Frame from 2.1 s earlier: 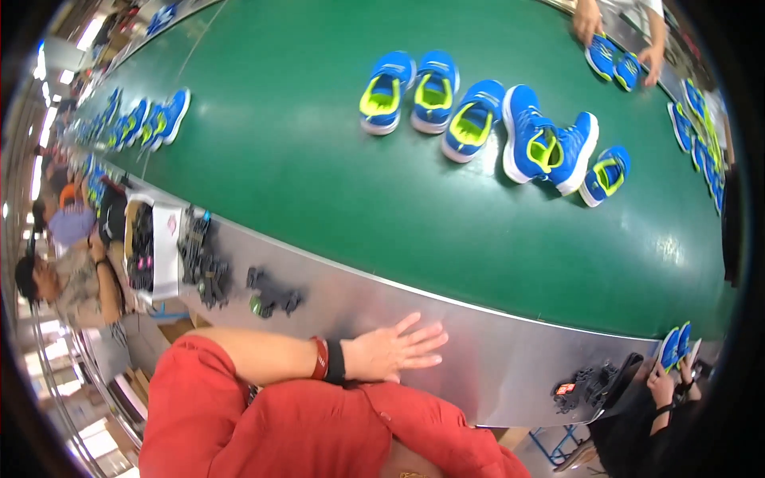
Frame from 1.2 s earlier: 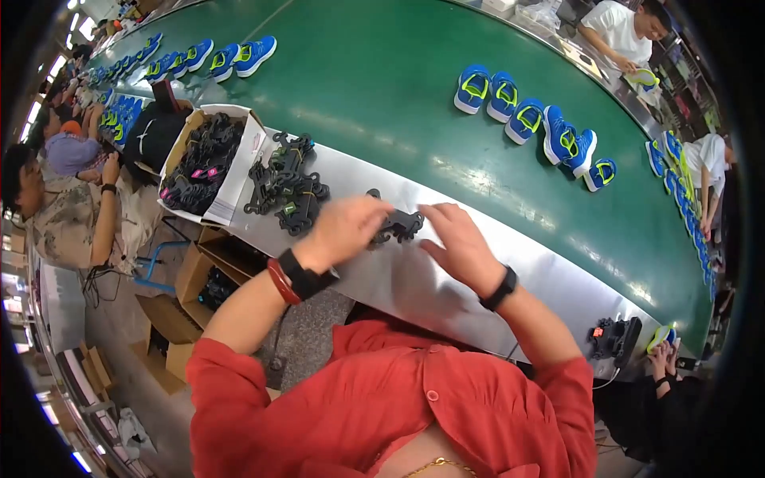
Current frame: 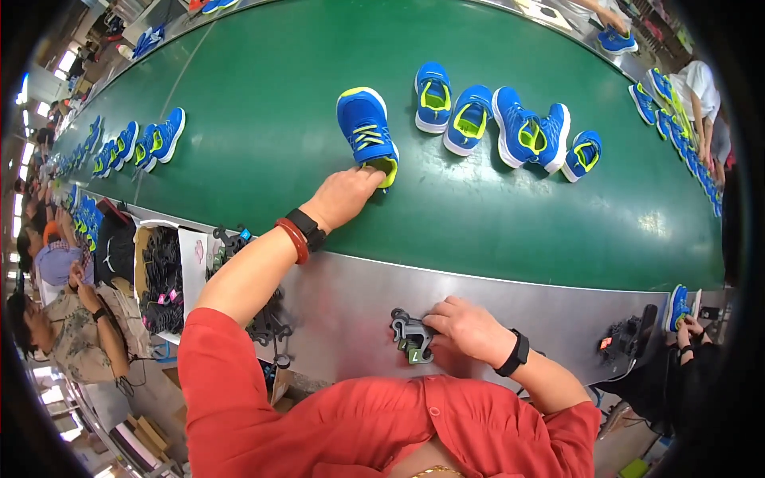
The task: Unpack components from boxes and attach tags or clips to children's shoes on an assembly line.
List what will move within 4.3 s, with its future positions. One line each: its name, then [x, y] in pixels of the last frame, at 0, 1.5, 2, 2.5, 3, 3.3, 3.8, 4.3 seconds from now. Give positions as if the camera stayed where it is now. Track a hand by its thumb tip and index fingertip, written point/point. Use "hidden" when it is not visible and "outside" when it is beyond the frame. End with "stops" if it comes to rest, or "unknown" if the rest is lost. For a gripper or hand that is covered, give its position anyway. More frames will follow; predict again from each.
blue children's sneaker: [367, 134] [362, 119] [352, 121] [349, 124] [337, 117] stops
blue children's sneaker: [433, 98] [433, 98] [414, 111] [419, 104] [397, 115] [386, 121] stops
blue children's sneaker: [469, 119] [469, 119] [469, 119] [469, 119] [469, 119] [452, 114] [450, 148] [445, 143]
black plastic shoe hanger: [414, 330] [392, 165] [380, 148] [380, 150] [362, 156] [350, 161] stops
black plastic shoe hanger: hidden hidden hidden hidden hidden [463, 351] [491, 266] [474, 232]
left hand: [371, 187]/[374, 183] [378, 167]/[391, 153] [360, 161]/[366, 160] [360, 162]/[367, 160] [386, 148]/[405, 134] [433, 136]/[438, 129] [442, 209]/[447, 207] [444, 203]/[449, 201]
right hand: [439, 339]/[428, 322] [406, 165]/[409, 155] [417, 150]/[414, 134] [407, 156]/[405, 139] [466, 300]/[466, 290] [480, 364]/[479, 344] [499, 269]/[490, 264] [482, 238]/[474, 214]

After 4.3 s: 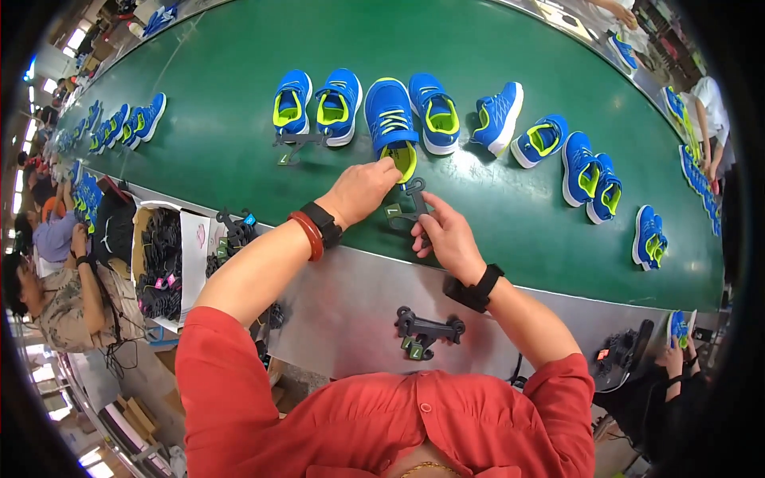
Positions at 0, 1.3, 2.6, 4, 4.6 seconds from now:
blue children's sneaker: [391, 125] [385, 132] [427, 138] stops
blue children's sneaker: [435, 114] [444, 115] [468, 145] stops
blue children's sneaker: [498, 118] [498, 118] [494, 147] [500, 149] [506, 153]
blue children's sneaker: [540, 141] [540, 141] [540, 141] [554, 145] [557, 148]
black plastic shoe hanger: [415, 210] [416, 170] [449, 194] stops
black plastic shoe hanger: hidden hidden [551, 270] [541, 195] [541, 202]
left hand: [388, 182]/[393, 180] [394, 177]/[402, 169] [471, 176]/[479, 169] [483, 190]/[484, 181] [480, 185]/[485, 182]
right hand: [422, 217]/[420, 194] [436, 166]/[442, 156] [514, 270]/[506, 259] [531, 182]/[543, 171] [524, 187]/[534, 176]

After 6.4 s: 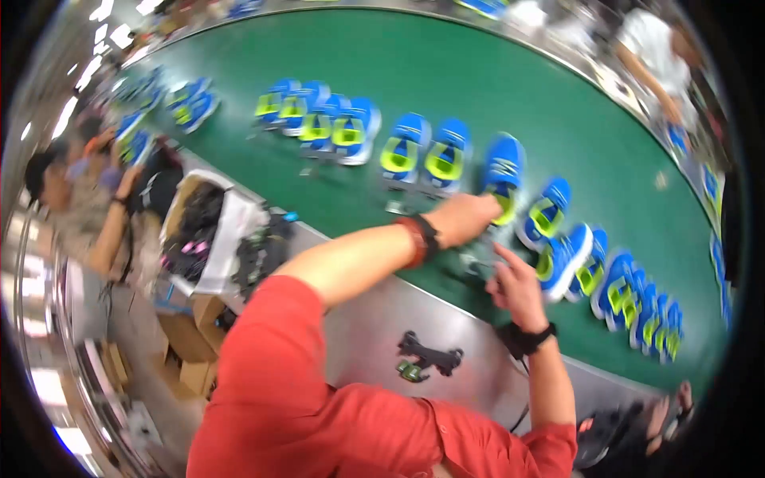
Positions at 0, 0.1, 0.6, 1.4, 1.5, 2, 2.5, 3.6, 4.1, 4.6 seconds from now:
blue children's sneaker: [503, 177] [505, 189] [478, 181] [472, 179] [473, 181] [467, 174] stops
blue children's sneaker: [546, 213] [546, 213] [535, 200] [525, 191] [527, 193] [499, 194] stops
blue children's sneaker: [564, 261] [564, 261] [564, 261] [564, 261] [564, 261] [551, 235] [549, 256] [533, 242] [530, 238] [532, 235]
black plastic shoe hanger: [488, 257] [501, 247] [485, 215] [476, 215] [478, 217] [462, 224] stops
black plastic shoe hanger: hidden hidden hidden hidden hidden hidden hidden [496, 327] [510, 299] [503, 282]
left hand: [483, 219]/[487, 215] [495, 220]/[504, 215] [457, 213]/[472, 210] [455, 212]/[463, 212] [457, 214]/[462, 215] [424, 209]/[455, 200] [502, 264]/[526, 252] [505, 282]/[510, 278] [512, 272]/[516, 266] [508, 277]/[535, 272]
right hand: [496, 262]/[491, 244] [514, 257]/[506, 244] [531, 233]/[532, 219] [504, 233]/[511, 223] [502, 236]/[509, 226] [512, 268]/[516, 250] [535, 279]/[544, 260] [520, 340]/[519, 328] [531, 315]/[528, 294] [561, 290]/[566, 271]

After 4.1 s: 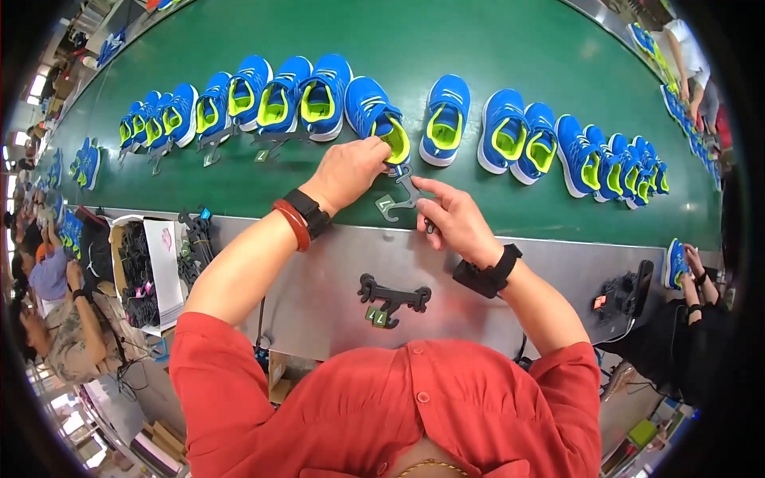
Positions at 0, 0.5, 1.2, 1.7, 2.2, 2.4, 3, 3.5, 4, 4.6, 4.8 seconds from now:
blue children's sneaker: [377, 122] [380, 118] [381, 121] [381, 103] stops
blue children's sneaker: [445, 119] [445, 119] [455, 108] [428, 122] stops
blue children's sneaker: [502, 130] [502, 130] [502, 130] [502, 130] [497, 127] [482, 123] [483, 119] [478, 127] [478, 127] [484, 111] [485, 114]
blue children's sneaker: [535, 142] [535, 142] [535, 142] [535, 142] [535, 142] [535, 142] [535, 142] [531, 136] [539, 123] [517, 114] [517, 119]
black plastic shoe hanger: [408, 197] [393, 182] [409, 160] [409, 167] [400, 167] stops
black plastic shoe hanger: hidden hidden hidden hidden [444, 282] [504, 206] [498, 190] [501, 174] [505, 176] [507, 168] [507, 164]
left hand: [383, 167]/[381, 159] [378, 174]/[407, 156] [386, 172]/[393, 162] [380, 141]/[399, 122] [476, 157]/[482, 156] [475, 176]/[476, 175] [479, 173]/[491, 169] [471, 175]/[489, 164] [480, 176]/[491, 167] [517, 170]/[533, 163] [558, 191]/[572, 179]
right hand: [420, 204]/[414, 182] [445, 162]/[443, 139] [437, 162]/[444, 151] [452, 261]/[450, 244] [463, 289]/[464, 282] [512, 221]/[509, 196] [516, 192]/[499, 178] [524, 181]/[531, 164] [526, 173]/[530, 163] [491, 308]/[497, 292] [493, 300]/[502, 292]

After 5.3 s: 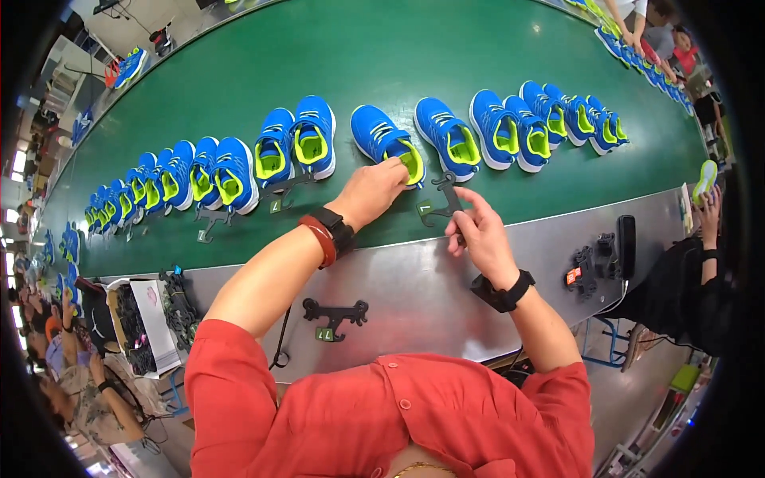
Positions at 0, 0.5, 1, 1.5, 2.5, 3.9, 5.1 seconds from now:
blue children's sneaker: [387, 145] [385, 145] [370, 124] [364, 140] [365, 138] [372, 131] [372, 131]
blue children's sneaker: [448, 139] [448, 139] [448, 139] [448, 139] [445, 136] [412, 128] [412, 128]
black plastic shoe hanger: [448, 203] [441, 202] [425, 194] [415, 193] [404, 176] stops
left hand: [404, 186]/[403, 181] [402, 190]/[400, 185] [386, 163]/[384, 160] [385, 181]/[380, 178] [380, 184]/[388, 177] [516, 246]/[522, 217] [562, 266]/[560, 241]
right hand: [457, 214]/[453, 192] [450, 212]/[446, 192] [438, 197]/[428, 184] [430, 196]/[421, 183] [460, 181]/[462, 165] [555, 117]/[547, 110] [586, 150]/[568, 147]

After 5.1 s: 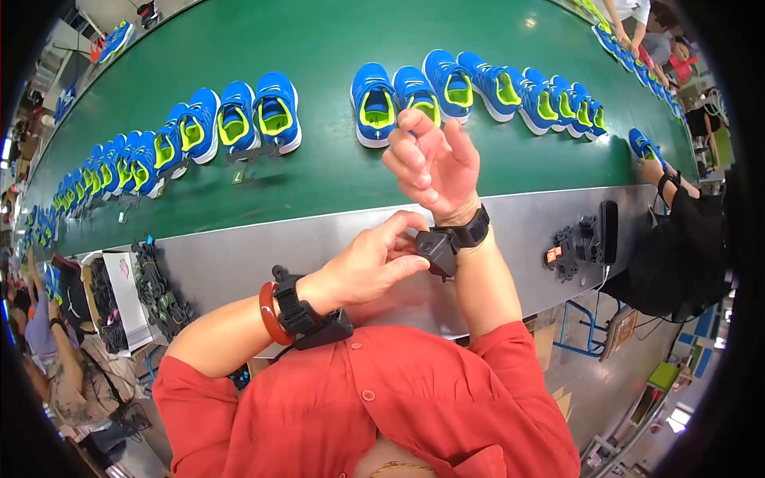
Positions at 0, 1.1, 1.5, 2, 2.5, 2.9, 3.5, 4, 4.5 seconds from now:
blue children's sneaker: [373, 105] [373, 105] [373, 105] [368, 101] [350, 103] [358, 102] [358, 108] [346, 88] [336, 84]
blue children's sneaker: [416, 96] [416, 96] [416, 96] [416, 96] [416, 96] [416, 96] [410, 97] [393, 84] [384, 80]
black plastic shoe hanger: hidden [321, 280] [327, 273] [351, 259] [391, 173] [383, 172] [386, 147] [378, 136] [338, 132]
black plastic shoe hanger: [317, 286] [317, 286] [317, 286] [317, 286] [317, 286] [317, 286] [317, 286] [317, 286] [350, 233]
left hand: [425, 263]/[428, 233] [323, 101]/[338, 100] [341, 109]/[352, 95] [362, 150]/[367, 143] [365, 156]/[366, 146] [369, 160]/[390, 140] [361, 154]/[375, 146] [342, 152]/[377, 118] [416, 126]/[429, 119]
right hand: [455, 115]/[404, 112] [345, 284]/[341, 268] [353, 266]/[353, 265] [372, 254]/[376, 244] [403, 180]/[394, 160] [396, 165]/[383, 163] [417, 146]/[417, 135] [408, 127]/[397, 101] [398, 238]/[382, 206]

